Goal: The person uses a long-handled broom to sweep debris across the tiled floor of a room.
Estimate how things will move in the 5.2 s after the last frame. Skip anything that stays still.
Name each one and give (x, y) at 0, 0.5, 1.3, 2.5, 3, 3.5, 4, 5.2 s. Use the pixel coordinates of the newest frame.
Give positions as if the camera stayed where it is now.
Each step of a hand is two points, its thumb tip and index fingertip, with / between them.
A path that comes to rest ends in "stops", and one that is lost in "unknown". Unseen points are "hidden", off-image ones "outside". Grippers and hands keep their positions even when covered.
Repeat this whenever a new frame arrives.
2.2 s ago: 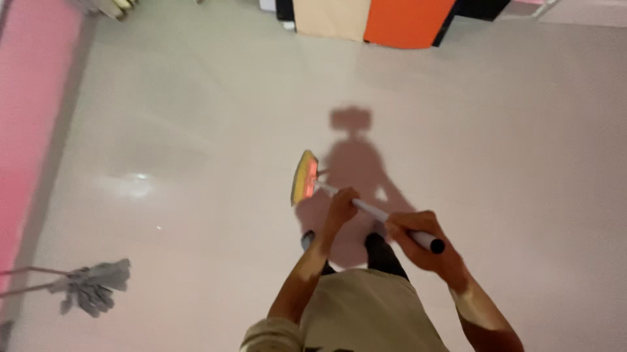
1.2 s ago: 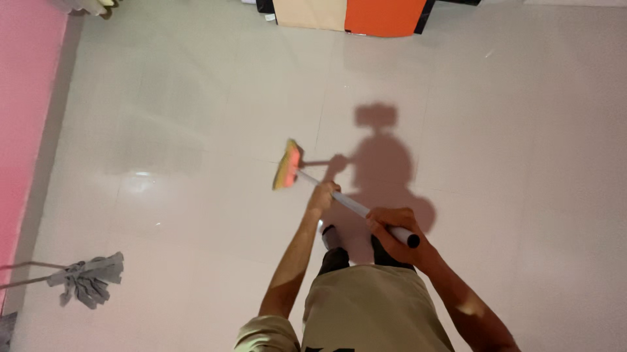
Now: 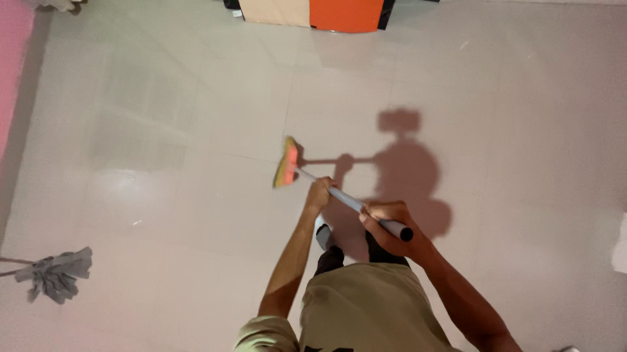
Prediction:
long-handled broom with orange head and yellow bristles: (338, 194) (400, 185) (394, 195) (427, 190) (527, 180) (474, 184) (577, 190) (574, 205)
left hand: (330, 178)/(336, 184) (395, 182)/(396, 180) (384, 192)/(386, 187) (410, 188)/(410, 186) (492, 178)/(497, 172) (445, 180)/(446, 178) (534, 190)/(541, 183) (532, 201)/(535, 200)
right hand: (365, 217)/(377, 229) (428, 213)/(437, 223) (434, 217)/(441, 229) (482, 214)/(482, 221) (608, 211)/outside (550, 211)/(557, 222) outside outside

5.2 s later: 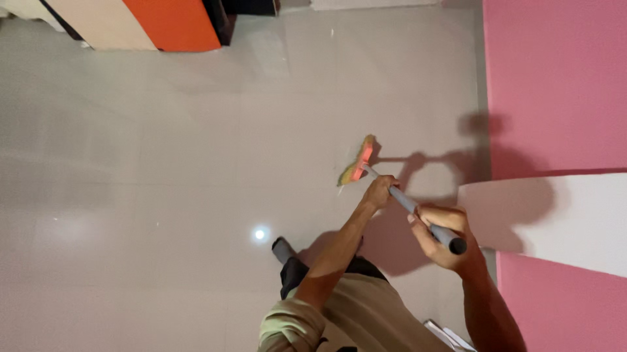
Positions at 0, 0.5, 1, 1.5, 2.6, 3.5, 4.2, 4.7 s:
long-handled broom with orange head and yellow bristles: (397, 194) (251, 183) (233, 198) (238, 188) (163, 202) (148, 209) (117, 210) (151, 209)
left hand: (393, 191)/(396, 190) (266, 180)/(265, 177) (258, 192)/(255, 189) (267, 188)/(267, 185) (203, 200)/(206, 197) (194, 208)/(198, 204) (153, 209)/(154, 202) (204, 210)/(204, 205)
right hand: (412, 217)/(431, 230) (247, 214)/(255, 227) (216, 221)/(220, 228) (197, 228)/(211, 242) (103, 238)/(123, 253) (67, 234)/(80, 250) (83, 235)/(97, 245) (44, 248)/(51, 254)

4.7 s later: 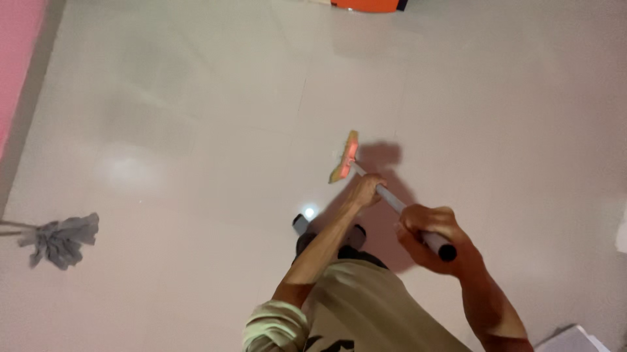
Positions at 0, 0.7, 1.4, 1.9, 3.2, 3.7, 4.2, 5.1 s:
long-handled broom with orange head and yellow bristles: (384, 193) (323, 187) (374, 188) (302, 185) (262, 183) (266, 175) (189, 171) (190, 161)
left hand: (379, 196)/(382, 191) (315, 183)/(319, 181) (363, 184)/(368, 179) (301, 179)/(301, 176) (274, 178)/(274, 176) (284, 174)/(286, 176) (209, 174)/(208, 168) (220, 165)/(223, 162)
right hand: (400, 228)/(412, 236) (361, 212)/(357, 210) (400, 229)/(417, 241) (331, 208)/(326, 209) (265, 207)/(273, 218) (233, 207)/(254, 223) (184, 194)/(196, 205) (144, 191)/(165, 203)

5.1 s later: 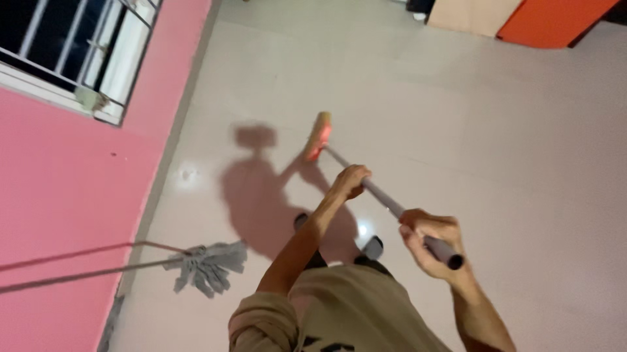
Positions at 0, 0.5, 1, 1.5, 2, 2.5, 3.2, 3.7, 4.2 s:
long-handled broom with orange head and yellow bristles: (371, 188) (350, 189) (341, 183) (298, 186) (318, 179) (263, 175) (302, 192) (275, 208) (319, 212)
left hand: (362, 184)/(366, 182) (348, 184)/(350, 182) (342, 180)/(345, 178) (304, 180)/(304, 183) (326, 177)/(331, 171) (275, 169)/(275, 171) (305, 189)/(308, 189) (280, 194)/(279, 201) (321, 207)/(322, 204)
right hand: (405, 233)/(426, 249) (375, 214)/(387, 228) (351, 217)/(368, 235) (312, 210)/(318, 219) (315, 204)/(328, 221) (269, 200)/(282, 212) (314, 213)/(330, 224) (292, 238)/(304, 246) (338, 240)/(348, 249)

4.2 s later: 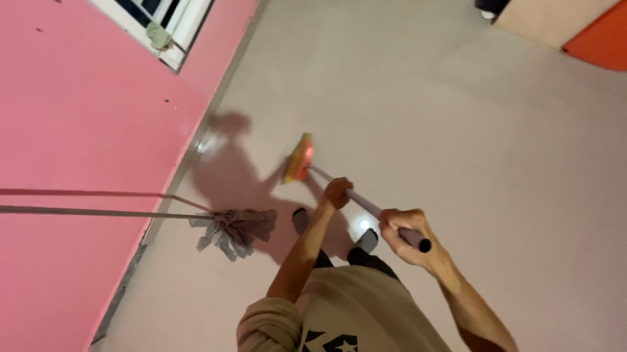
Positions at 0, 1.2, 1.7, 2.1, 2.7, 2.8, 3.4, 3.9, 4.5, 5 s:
long-handled broom with orange head and yellow bristles: (355, 197) (403, 209) (403, 199) (379, 211) (444, 220) (435, 216) (406, 219) (461, 226) (397, 225) (464, 240)
left hand: (349, 193)/(351, 190) (393, 199)/(390, 201) (383, 193)/(389, 190) (367, 199)/(367, 200) (420, 208)/(423, 209) (413, 205)/(417, 205) (388, 208)/(389, 208) (436, 214)/(440, 215) (385, 214)/(383, 212) (442, 227)/(444, 228)
right hand: (385, 223)/(395, 233) (440, 246)/(452, 258) (451, 255)/(468, 270) (419, 250)/(430, 262) (495, 272)/(516, 294) (484, 274)/(504, 294) (450, 260)/(466, 275) (513, 277)/(535, 298) (436, 272)/(453, 286) (516, 292)/(542, 311)

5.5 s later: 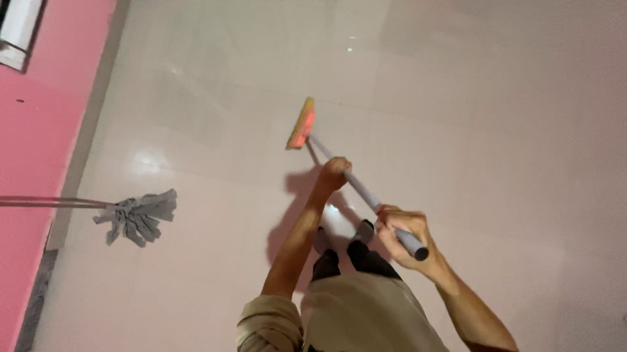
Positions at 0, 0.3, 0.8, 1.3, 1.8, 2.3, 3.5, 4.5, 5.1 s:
long-handled broom with orange head and yellow bristles: (353, 180) (348, 196) (396, 194) (363, 185) (389, 199) (398, 187) (411, 182) (434, 191) (418, 199)
left hand: (350, 166)/(347, 171) (347, 188)/(348, 186) (386, 189)/(390, 188) (358, 182)/(359, 181) (383, 192)/(384, 190) (390, 180)/(391, 179) (402, 181)/(405, 178) (428, 190)/(430, 187) (411, 190)/(413, 186)
right hand: (378, 222)/(394, 236) (373, 234)/(389, 244) (427, 235)/(452, 251) (398, 231)/(416, 244) (415, 240)/(433, 253) (425, 252)/(448, 261) (445, 247)/(456, 252) (459, 244)/(472, 250) (453, 239)/(470, 251)

